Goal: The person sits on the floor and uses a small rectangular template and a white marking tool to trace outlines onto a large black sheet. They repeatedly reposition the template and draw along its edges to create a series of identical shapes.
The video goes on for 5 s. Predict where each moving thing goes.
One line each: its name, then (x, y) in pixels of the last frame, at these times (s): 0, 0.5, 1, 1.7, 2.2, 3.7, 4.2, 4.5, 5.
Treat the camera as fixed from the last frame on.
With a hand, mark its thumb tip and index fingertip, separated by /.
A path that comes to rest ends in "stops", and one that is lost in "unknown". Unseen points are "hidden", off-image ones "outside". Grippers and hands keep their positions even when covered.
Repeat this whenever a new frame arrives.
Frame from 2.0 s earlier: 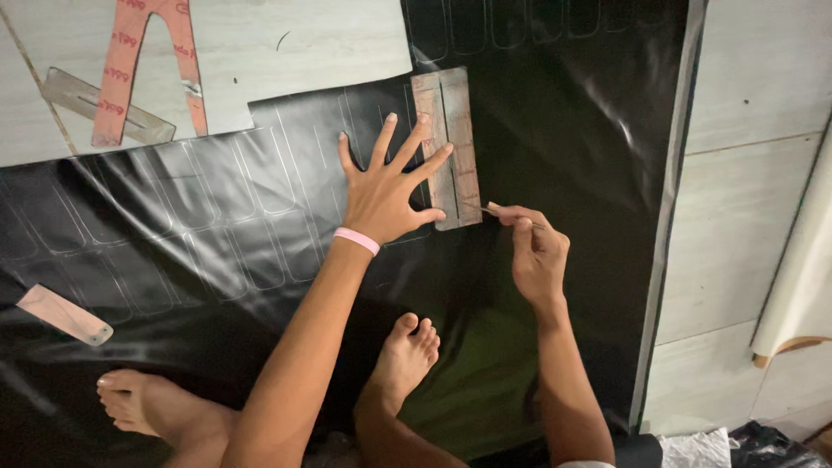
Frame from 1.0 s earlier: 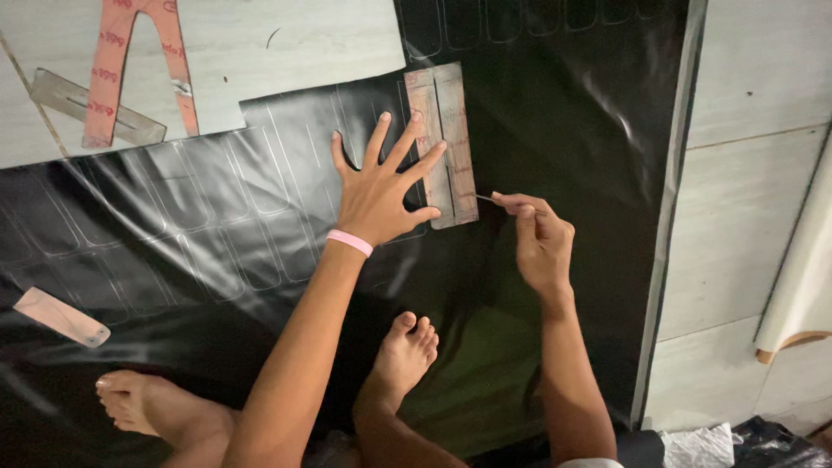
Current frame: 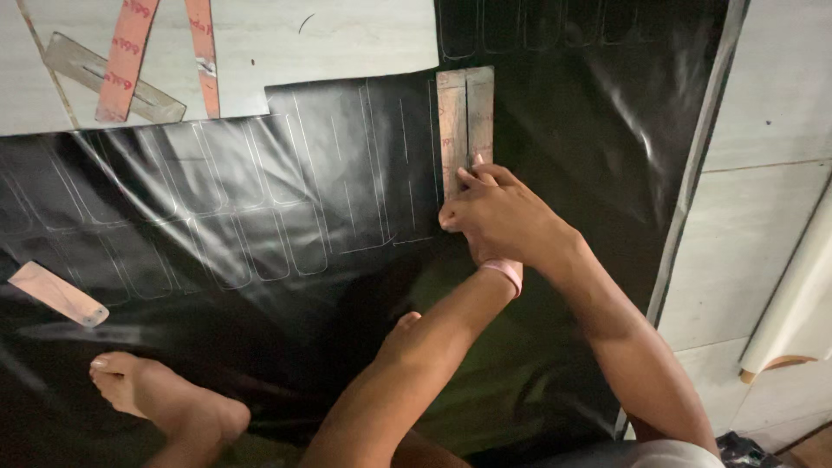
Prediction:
rectangular slotted template: (467, 146) (464, 147) (470, 146) (474, 146) (514, 155) (544, 147) (540, 143) (538, 143) (510, 144)
thin marking tool: (494, 105) (456, 61) (508, 218) hidden hidden hidden hidden hidden hidden
left hand: (497, 222)/(489, 183) (481, 178)/(484, 140) (461, 215)/(484, 145) (463, 221)/(452, 124) (490, 221)/(501, 118) (523, 215)/(523, 134) (525, 220)/(523, 137) (550, 184)/(546, 128) (516, 216)/(529, 179)
right hand: (464, 232)/(447, 228) (497, 84)/(482, 73) (523, 246)/(510, 218) (519, 155)/(512, 136) (647, 451)/(643, 408) (551, 232)/(574, 168) (544, 230)/(564, 170) (559, 214)/(576, 162) (541, 219)/(524, 220)

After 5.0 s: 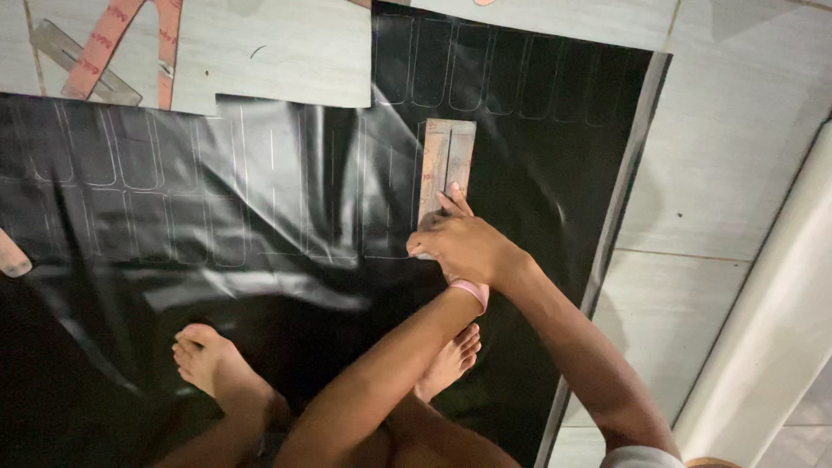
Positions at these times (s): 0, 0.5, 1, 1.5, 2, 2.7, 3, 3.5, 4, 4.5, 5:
rectangular slotted template: (445, 189) (445, 189) (444, 188) (445, 187) (447, 188) (502, 191) (502, 190) (503, 190) (490, 194) (495, 191) (504, 189)
thin marking tool: hidden hidden hidden (480, 247) (445, 262) (518, 250) (517, 253) (535, 225) (521, 178) (506, 124) hidden
left hand: (439, 254)/(457, 224) (458, 210)/(458, 189) (424, 232)/(453, 182) (426, 248)/(448, 176) (426, 247)/(436, 166) (482, 250)/(506, 185) (483, 252)/(506, 186) (482, 249)/(507, 185) (514, 253)/(509, 229) (496, 235)/(508, 215) (493, 221)/(520, 189)
right hand: (432, 254)/(417, 252) (469, 124)/(456, 123) (484, 270)/(468, 250) (495, 260)/(483, 254) (453, 285)/(448, 273) (541, 260)/(532, 252) (544, 262)/(534, 255) (565, 241)/(552, 233) (491, 255)/(481, 247) (521, 143)/(513, 134) (550, 225)/(537, 213)

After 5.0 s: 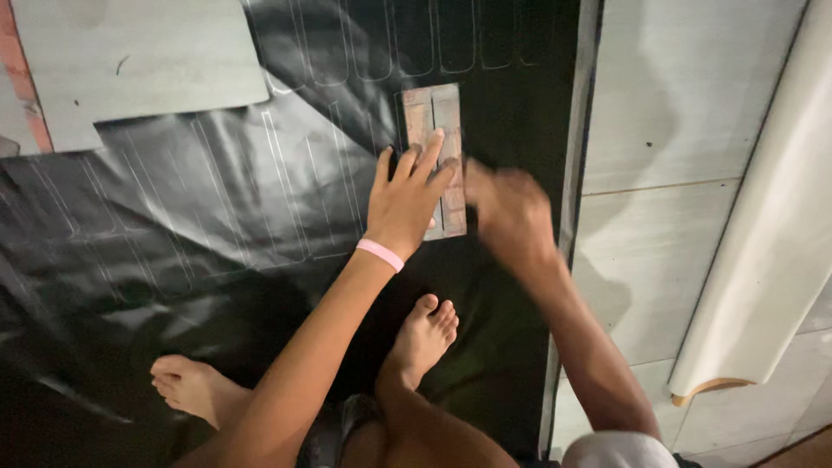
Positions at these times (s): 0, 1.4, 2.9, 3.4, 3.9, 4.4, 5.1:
rectangular slotted template: (435, 162) (490, 158) (500, 151) (490, 149) (489, 150) (491, 151) (501, 149)
thin marking tool: hidden (502, 224) hidden hidden hidden (538, 78) (500, 238)
left hand: (432, 199)/(451, 160) (478, 220)/(494, 153) (491, 219)/(507, 150) (491, 221)/(505, 186) (488, 220)/(506, 192) (505, 194)/(504, 180) (497, 218)/(507, 176)
right hand: (488, 195)/(469, 185) (536, 231)/(522, 225) (505, 227)/(529, 188) (519, 227)/(510, 229) (509, 162)/(498, 157) (556, 86)/(544, 89) (532, 266)/(516, 250)

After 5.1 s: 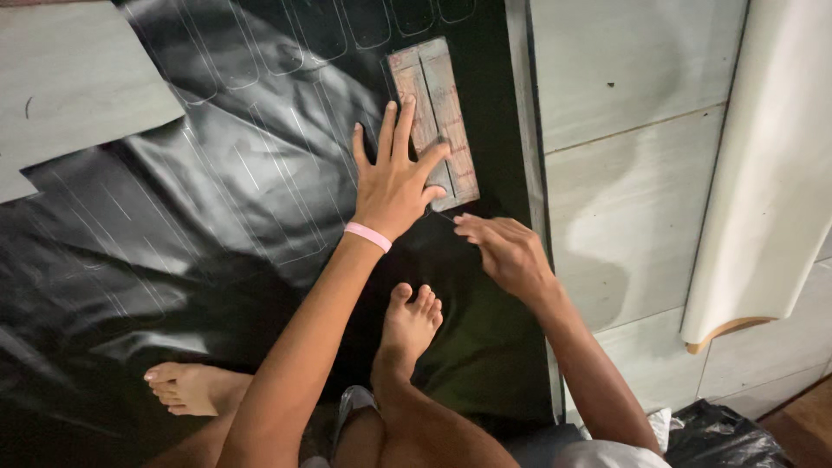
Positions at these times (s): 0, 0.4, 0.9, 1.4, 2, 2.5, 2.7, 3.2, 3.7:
rectangular slotted template: (433, 125) (431, 126) (447, 120) (489, 109) (482, 108) stops
left hand: (444, 197)/(444, 152) (441, 198)/(410, 118) (456, 196)/(432, 112) (480, 171)/(452, 95) (477, 185)/(463, 104) (479, 183)/(460, 100) (478, 183)/(457, 98) (477, 184)/(458, 97) (472, 181)/(466, 97)
right hand: (489, 242)/(467, 228) (492, 152)/(473, 142) (563, 192)/(551, 190) (494, 192)/(532, 164) (491, 193)/(527, 165) (498, 192)/(525, 164) (499, 192)/(523, 164) (499, 190)/(522, 164) (557, 110)/(547, 105)

